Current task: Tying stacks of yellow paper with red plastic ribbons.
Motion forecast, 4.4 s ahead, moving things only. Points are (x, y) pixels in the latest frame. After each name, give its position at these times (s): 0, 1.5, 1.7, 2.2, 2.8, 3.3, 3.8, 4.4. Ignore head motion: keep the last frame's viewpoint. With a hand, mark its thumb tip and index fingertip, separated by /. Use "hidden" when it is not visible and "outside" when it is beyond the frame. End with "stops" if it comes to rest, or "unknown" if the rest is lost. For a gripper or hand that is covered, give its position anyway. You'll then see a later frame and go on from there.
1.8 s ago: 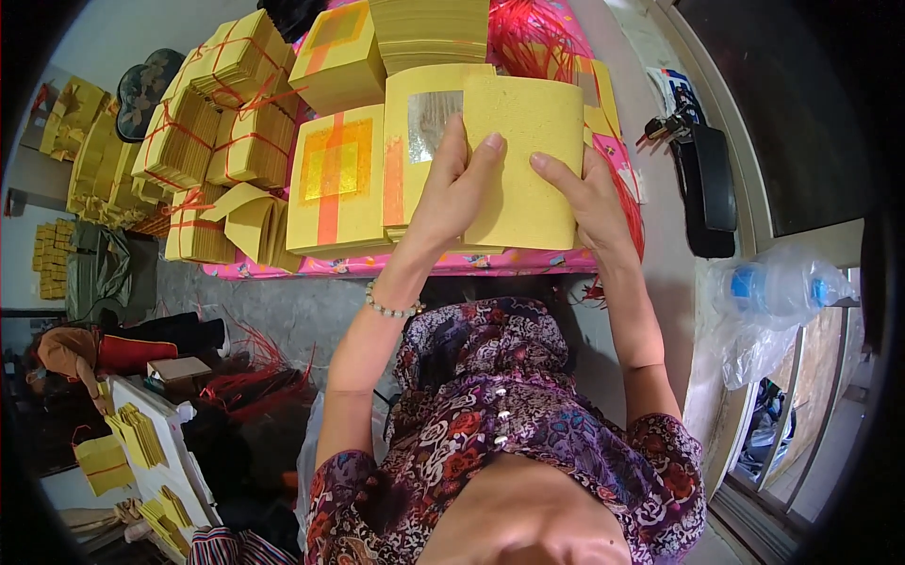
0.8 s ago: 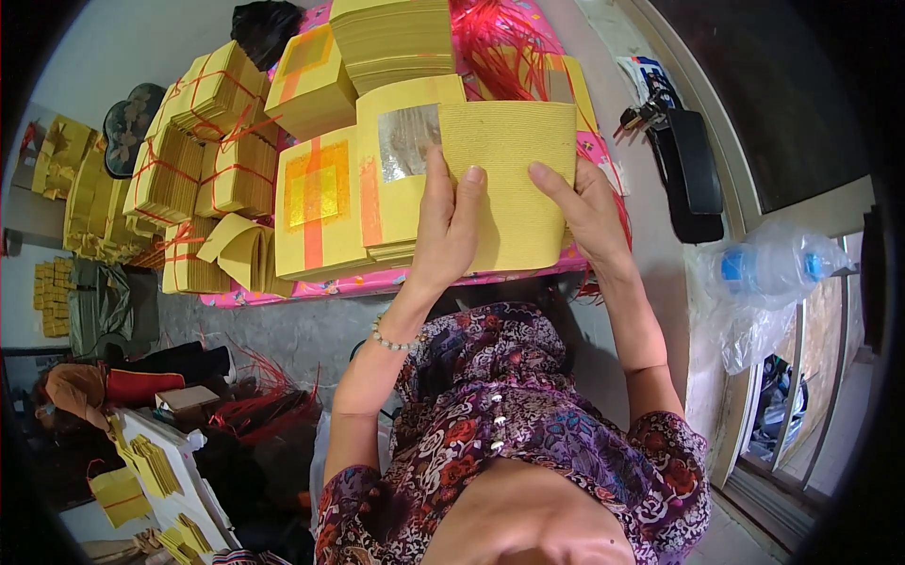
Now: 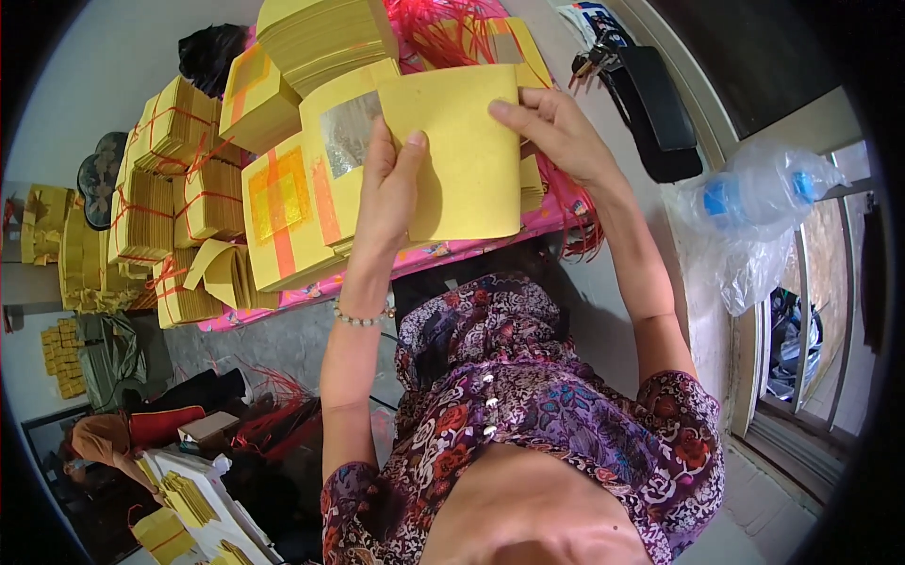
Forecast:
folded yellow paper with silver foil inside: (452, 153) (426, 129) (396, 110) (335, 130) (332, 148) (336, 148) (348, 145) (364, 132)
left hand: (424, 130)/(421, 101) (381, 103)/(380, 86) (350, 101)/(350, 84) (300, 122)/(303, 111) (298, 143)/(299, 137) (302, 140)/(303, 135) (318, 136)/(303, 138) (261, 186)/(230, 171)
right hand: (495, 104)/(485, 110) (445, 73)/(435, 60) (441, 136)/(456, 146) (562, 183)/(558, 172) (548, 223)/(545, 204) (548, 220)/(546, 202) (509, 153)/(498, 130) (402, 155)/(392, 125)

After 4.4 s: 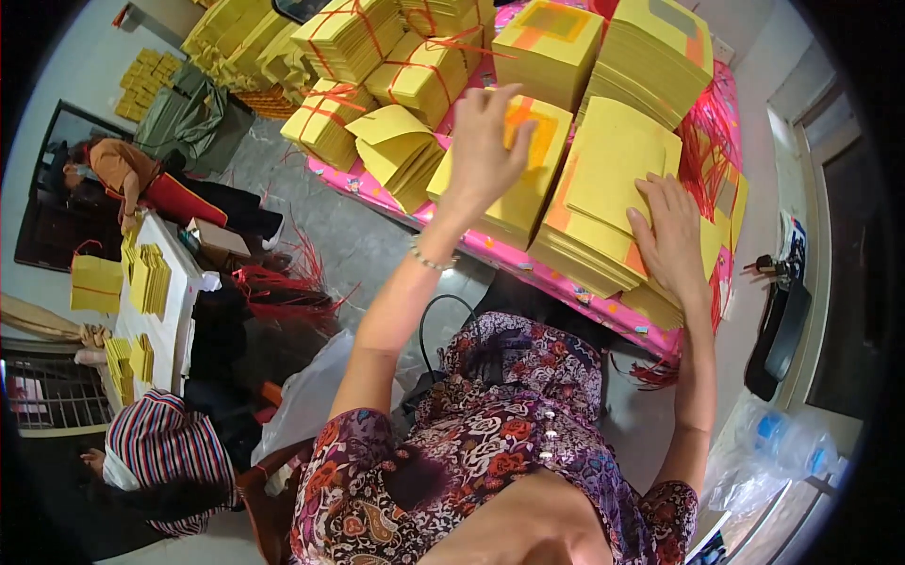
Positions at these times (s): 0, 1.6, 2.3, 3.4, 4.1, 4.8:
folded yellow paper with silver foil inside: (622, 167) (647, 162) stops
stack of folded yellow papers: (397, 153) (412, 172) (391, 179) (648, 250) (604, 290) (610, 299)
left hand: (528, 123)/(516, 87) (402, 174)/(381, 187) (378, 186)/(372, 184) (640, 290)/(602, 199) (600, 337)/(593, 285) (599, 360)/(604, 305)
right hand: (636, 210)/(646, 184) (431, 159)/(449, 140) (400, 167)/(432, 147) (694, 303)/(701, 234) (630, 359)/(688, 281) (688, 375)/(691, 290)

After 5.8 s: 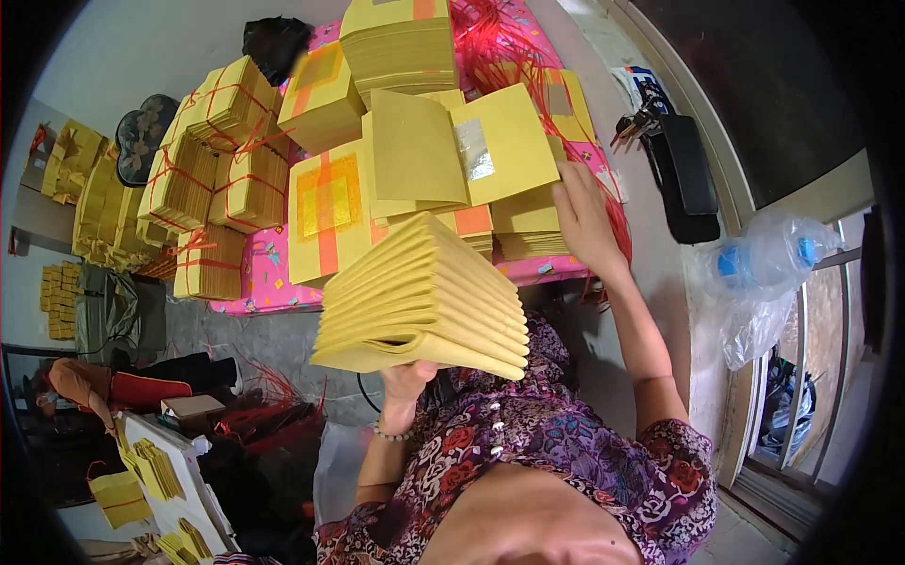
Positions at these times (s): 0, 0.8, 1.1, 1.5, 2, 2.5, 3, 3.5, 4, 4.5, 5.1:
folded yellow paper with silver foil inside: (460, 148) (424, 158) (417, 146) (420, 148) stops
stack of folded yellow papers: (421, 304) (409, 300) (421, 281) (446, 199) (536, 154) (564, 174) (532, 198) (528, 148) (570, 139) (530, 175) (523, 181)
left hand: (436, 354)/(400, 305) (419, 349)/(377, 298) (412, 328)/(388, 278) (416, 229)/(420, 199) (547, 171)/(510, 144) (395, 106)/(447, 94) (534, 152)/(532, 137) (510, 124)/(512, 129) (557, 255)/(541, 208) (562, 284)/(563, 236) (551, 281)/(559, 245)
right hand: (563, 185)/(558, 160) (421, 181)/(415, 136) (420, 176)/(413, 132) (546, 131)/(515, 111) (587, 218)/(595, 169) (636, 155)/(609, 142) (571, 157)/(543, 133) (612, 102)/(569, 107) (603, 109)/(579, 106) (549, 149)/(545, 131) (542, 158)/(550, 138)

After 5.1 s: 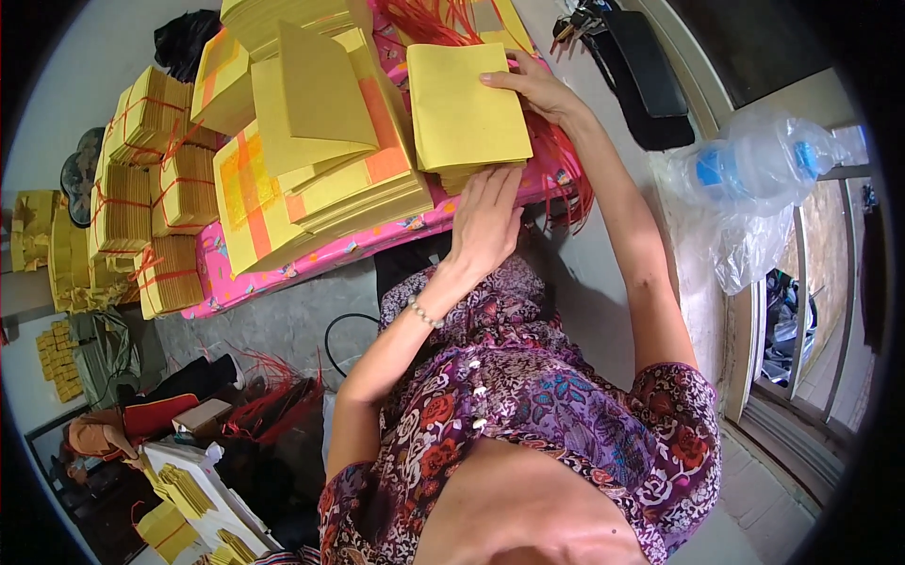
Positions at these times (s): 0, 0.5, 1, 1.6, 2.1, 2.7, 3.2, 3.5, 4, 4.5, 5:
stack of folded yellow papers: (467, 107) (464, 111) (472, 107) (471, 109) (481, 116) (487, 111) (492, 108) (493, 104) (495, 106) (484, 114) (481, 118)
left hand: (517, 213)/(518, 172) (480, 191)/(475, 138) (488, 200)/(467, 151) (491, 213)/(443, 186) (418, 163)/(437, 140) (429, 137)/(447, 118) (430, 130)/(455, 115) (409, 116)/(424, 95) (422, 116)/(434, 97) (425, 187)/(433, 161) (496, 199)/(454, 181)
right hand: (482, 78)/(491, 57) (476, 80)/(487, 55) (487, 97)/(492, 86) (489, 92)/(496, 81) (497, 93)/(486, 82) (525, 76)/(495, 78) (521, 96)/(508, 79) (533, 64)/(503, 54) (525, 69)/(494, 58) (488, 34)/(457, 48) (470, 49)/(450, 62)

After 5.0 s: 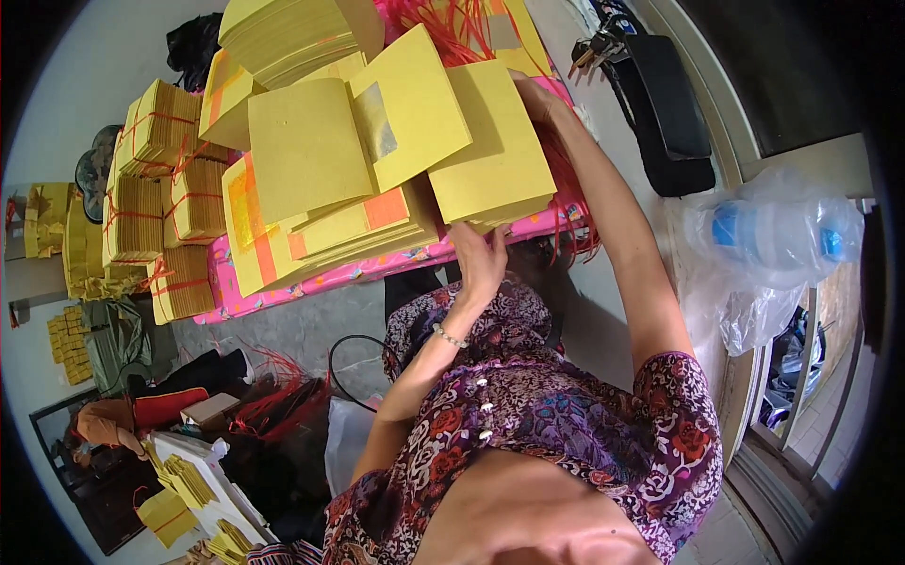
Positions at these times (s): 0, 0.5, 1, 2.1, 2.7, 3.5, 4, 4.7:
folded yellow paper with silver foil inside: (353, 133) (353, 133) (353, 133) (353, 133) (353, 133) (353, 133) (326, 139) (336, 132)
left hand: (505, 226)/(464, 206) (512, 255)/(524, 240) (526, 234)/(544, 223) (525, 234)/(532, 219) (519, 249)/(526, 234) (362, 209)/(356, 183) (386, 204)/(373, 182) (375, 180)/(337, 139)
right hand: (484, 69)/(464, 80) (461, 66)/(453, 83) (465, 71)/(455, 84) (468, 76)/(456, 87) (471, 73)/(459, 89) (463, 41)/(460, 46) (341, 121)/(337, 87) (346, 132)/(334, 99)

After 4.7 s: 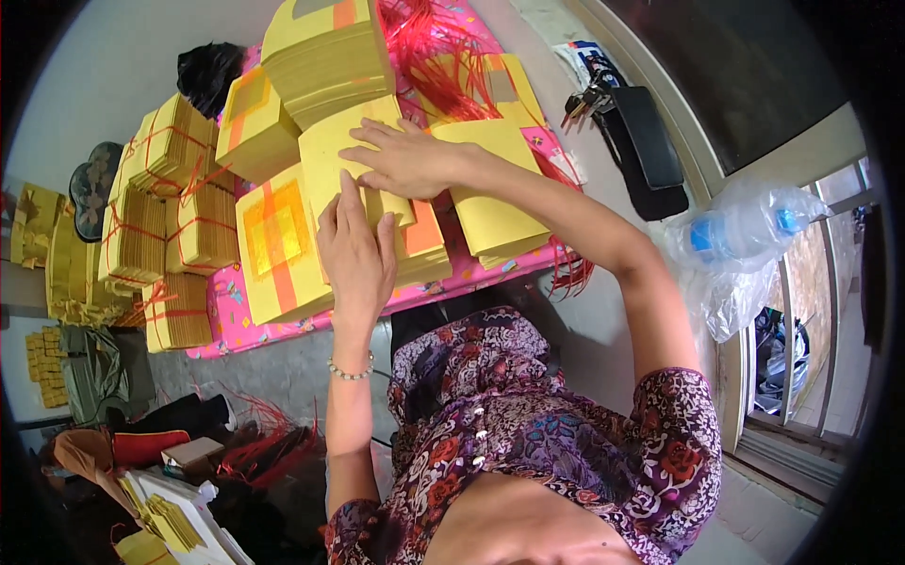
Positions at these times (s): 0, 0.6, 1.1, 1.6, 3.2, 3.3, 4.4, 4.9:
red plastic ribbon: hidden hidden hidden (478, 52) (499, 172) stops
left hand: (390, 216)/(358, 175) (388, 222)/(383, 186) (383, 205)/(372, 172) (432, 72)/(477, 80) (455, 191)/(459, 170) (454, 192)/(456, 169) (435, 206)/(442, 200) (441, 211)/(443, 204)
right hand: (362, 172)/(350, 141) (518, 107)/(521, 104) (529, 63)/(535, 63) (513, 45)/(507, 45) (523, 162)/(518, 162) (523, 162)/(517, 162) (526, 174)/(520, 185) (517, 184)/(512, 192)

